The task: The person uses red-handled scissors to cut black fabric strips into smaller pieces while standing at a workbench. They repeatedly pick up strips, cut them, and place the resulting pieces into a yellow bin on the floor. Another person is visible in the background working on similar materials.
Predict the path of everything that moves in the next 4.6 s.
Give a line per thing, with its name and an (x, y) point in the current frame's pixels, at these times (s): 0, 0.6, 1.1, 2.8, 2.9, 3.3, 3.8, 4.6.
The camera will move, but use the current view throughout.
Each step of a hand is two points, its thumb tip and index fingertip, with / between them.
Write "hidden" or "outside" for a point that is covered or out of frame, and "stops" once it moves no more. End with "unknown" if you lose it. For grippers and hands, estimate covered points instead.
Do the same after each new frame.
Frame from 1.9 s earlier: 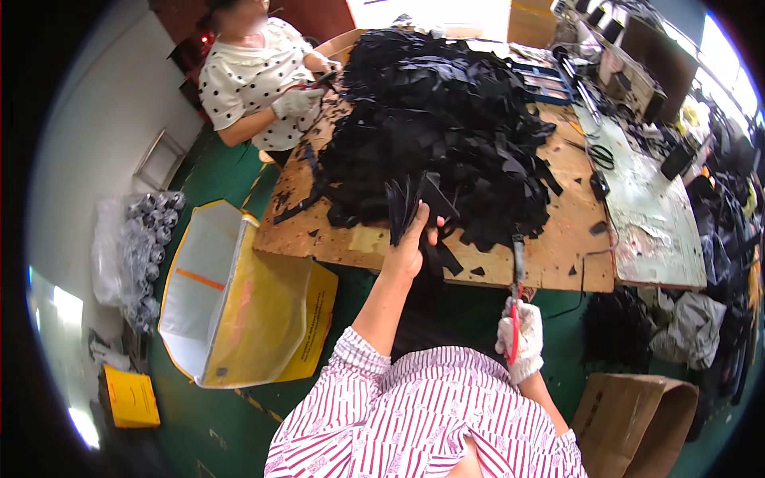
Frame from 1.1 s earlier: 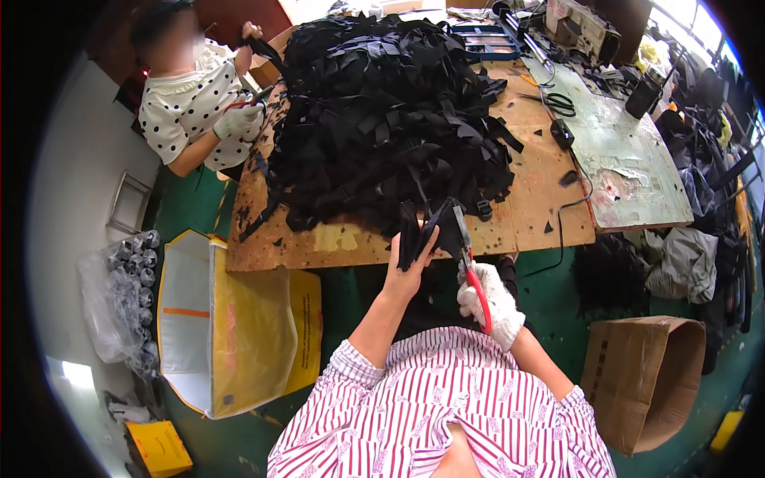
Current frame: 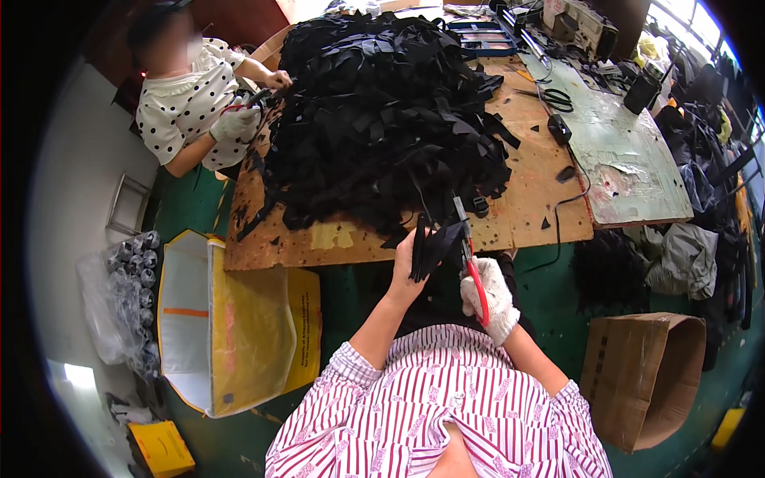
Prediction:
red-handled scissors: (469, 251) (502, 255) (499, 256) (510, 178) (515, 151) (541, 174) (484, 210) (465, 260)
bundle of black fabric strips: (430, 246) (305, 206) (351, 173) (362, 198) (362, 198) (374, 209) (431, 249) (393, 225)
left hand: (435, 248)/(433, 232) (324, 189)/(323, 176) (370, 157)/(367, 152) (375, 188)/(385, 196) (375, 189)/(386, 198) (397, 211)/(397, 205) (443, 249)/(448, 239) (417, 224)/(411, 220)
right hand: (465, 278)/(464, 276) (493, 273)/(489, 270) (495, 275)/(489, 277) (499, 198)/(508, 207) (505, 172)/(513, 187) (527, 189)/(531, 196) (462, 245)/(476, 226) (458, 308)/(470, 273)

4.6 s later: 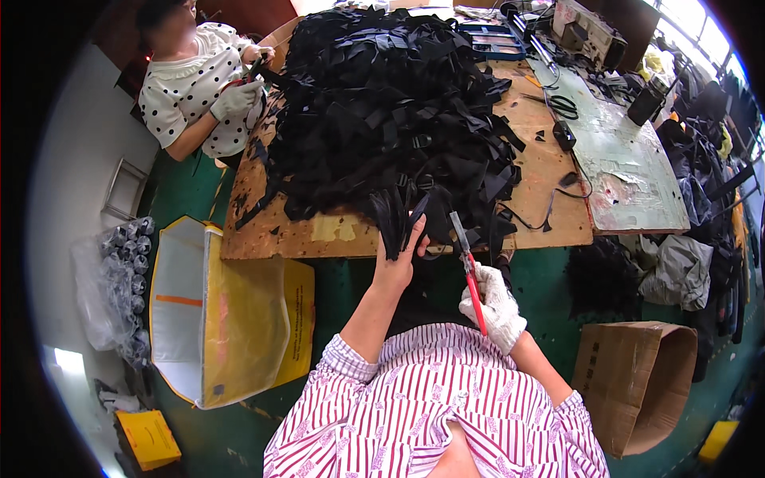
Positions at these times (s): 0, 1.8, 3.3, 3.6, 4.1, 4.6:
red-handled scissors: (466, 258) (518, 236) (591, 239) (580, 240) (571, 250) (547, 246)
bundle of black fabric strips: (398, 220) (381, 218) (210, 217) (343, 171) (440, 161) (398, 143)
left hand: (422, 220)/(416, 216) (408, 231)/(405, 211) (199, 183)/(201, 174) (352, 164)/(345, 147) (444, 177)/(438, 169) (407, 142)/(402, 139)
right hand: (458, 306)/(470, 272) (506, 253)/(509, 246) (571, 249)/(574, 248) (558, 251)/(566, 250) (548, 264)/(559, 262) (525, 264)/(538, 260)

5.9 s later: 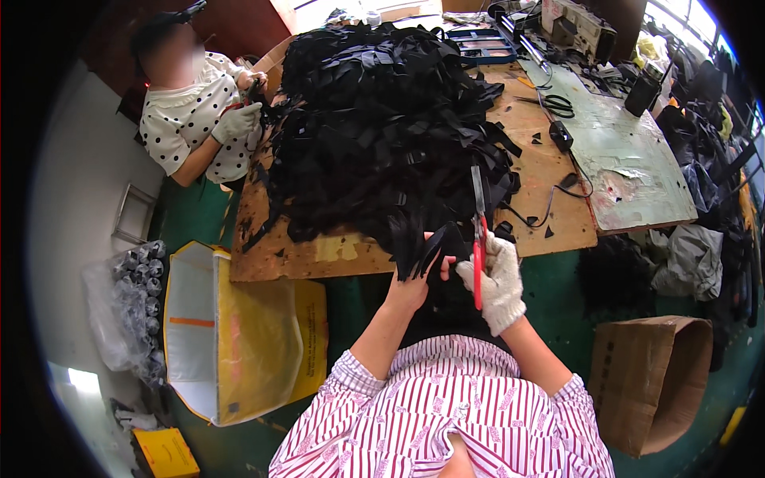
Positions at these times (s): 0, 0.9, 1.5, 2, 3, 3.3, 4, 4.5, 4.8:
red-handled scissors: (480, 223) (468, 264) (468, 270) (478, 263) (495, 231) (526, 234) (561, 252) (553, 256) (511, 259)
bundle of black fabric strips: (416, 249) (408, 249) (414, 253) (428, 270) (437, 267) (407, 249) (472, 195) (395, 197) (363, 213)
left hand: (435, 246)/(437, 236) (438, 248)/(431, 243) (433, 258)/(433, 242) (437, 274)/(433, 252) (455, 267)/(462, 264) (406, 226)/(425, 228) (467, 202)/(456, 184) (397, 200)/(393, 187) (386, 200)/(386, 199)
right hand: (465, 266)/(485, 240) (459, 309)/(479, 279) (458, 312)/(475, 288) (469, 293)/(476, 281) (469, 266)/(485, 247) (499, 259)/(513, 245) (536, 270)/(541, 265) (526, 277)/(532, 271) (492, 293)/(507, 275)

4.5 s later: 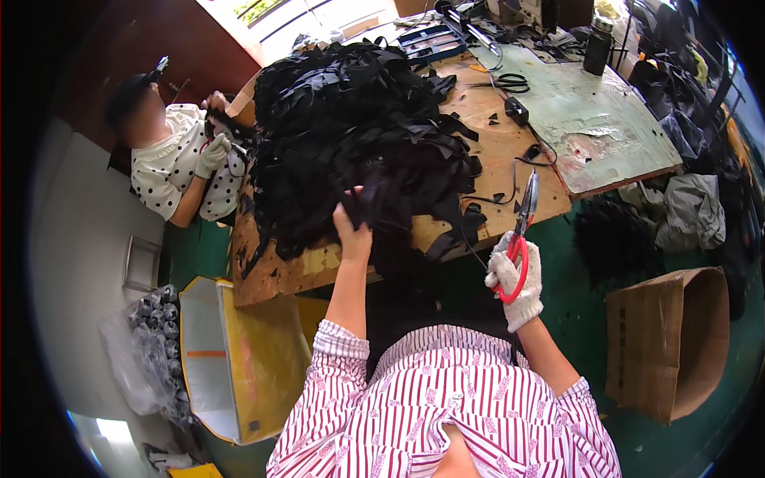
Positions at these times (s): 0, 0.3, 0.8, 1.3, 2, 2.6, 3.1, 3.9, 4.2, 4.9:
red-handled scissors: (521, 229) (479, 241) (436, 259) (437, 254) (434, 254) (433, 249) (434, 240) (548, 196) (537, 202) (516, 209)
bundle of black fabric strips: (363, 203) (331, 222) (366, 232) (381, 239) (382, 242) (385, 247) (377, 245) (223, 227) (163, 223) (216, 275)
left hand: (365, 206)/(360, 194) (349, 207)/(350, 206) (383, 240)/(383, 224) (399, 247)/(398, 229) (400, 246)/(398, 233) (403, 251)/(401, 238) (391, 245)/(393, 234) (223, 202)/(223, 182) (146, 200)/(154, 180) (211, 274)/(202, 259)
right hand: (496, 255)/(503, 249) (466, 277)/(479, 257) (437, 301)/(455, 264) (434, 293)/(449, 265) (432, 291)/(442, 272) (431, 280)/(439, 265) (436, 278)/(440, 254) (549, 219)/(534, 205) (539, 223)/(524, 210) (519, 222)/(507, 221)

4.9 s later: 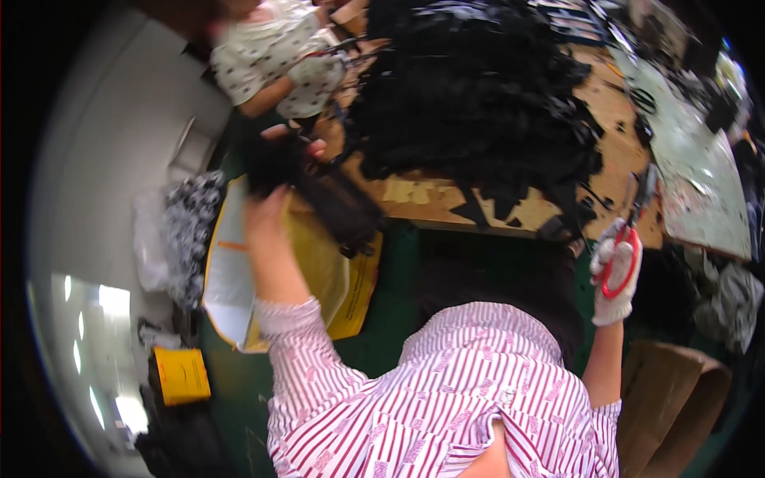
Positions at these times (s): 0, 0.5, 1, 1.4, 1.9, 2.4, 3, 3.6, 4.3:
red-handled scissors: (630, 225) (591, 209) (600, 221) (598, 233) (586, 236) (576, 238) (537, 238) (516, 232) (519, 228)
bundle of black fabric strips: (293, 171) (383, 178) (422, 211) (471, 223) (482, 217) (449, 199) (433, 191) (457, 203) (467, 212)
left hand: (288, 168)/(282, 148) (402, 184)/(403, 172) (423, 208)/(424, 194) (450, 214)/(477, 196) (462, 212)/(480, 198) (443, 182)/(451, 178) (460, 188)/(459, 191) (484, 209)/(479, 199) (481, 217)/(479, 212)
right hand: (631, 239)/(614, 231) (571, 242)/(576, 221) (581, 250)/(584, 239) (579, 256)/(586, 244) (567, 259)/(574, 247) (559, 265)/(569, 250) (524, 278)/(542, 255) (508, 271)/(535, 242) (510, 268)/(533, 245)

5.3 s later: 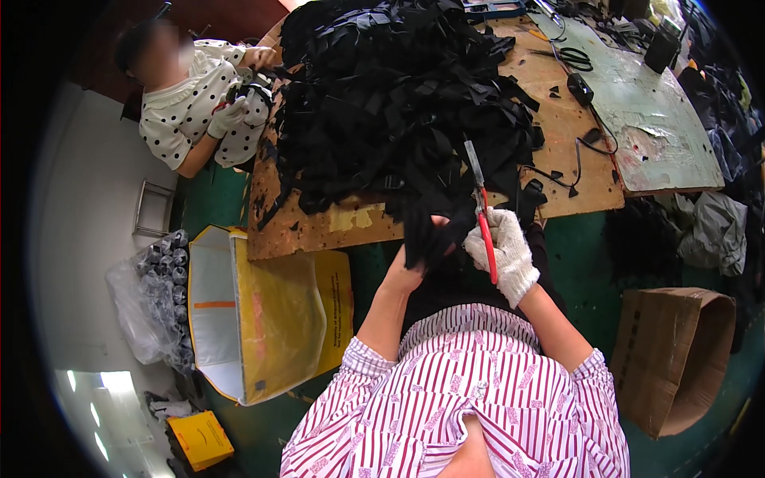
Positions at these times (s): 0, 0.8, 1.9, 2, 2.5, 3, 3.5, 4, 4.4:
red-handled scissors: (482, 201) (518, 216) (473, 223) (473, 219) (477, 217) (486, 209) (537, 212) stops
bundle of black fabric strips: (427, 235) (444, 199) (397, 200) (403, 202) (411, 206) (416, 214) (315, 184) (217, 218) (210, 217)
left hand: (433, 230)/(438, 215) (410, 198)/(425, 180) (427, 199)/(422, 193) (430, 202)/(428, 193) (430, 216)/(427, 197) (431, 213)/(435, 213) (313, 167)/(334, 173) (201, 201)/(220, 201) (199, 190)/(199, 185)
right hand: (467, 243)/(482, 219) (498, 250)/(513, 232) (469, 270)/(494, 228) (468, 266)/(494, 226) (469, 262)/(491, 228) (479, 251)/(489, 230) (523, 236)/(530, 225) stops

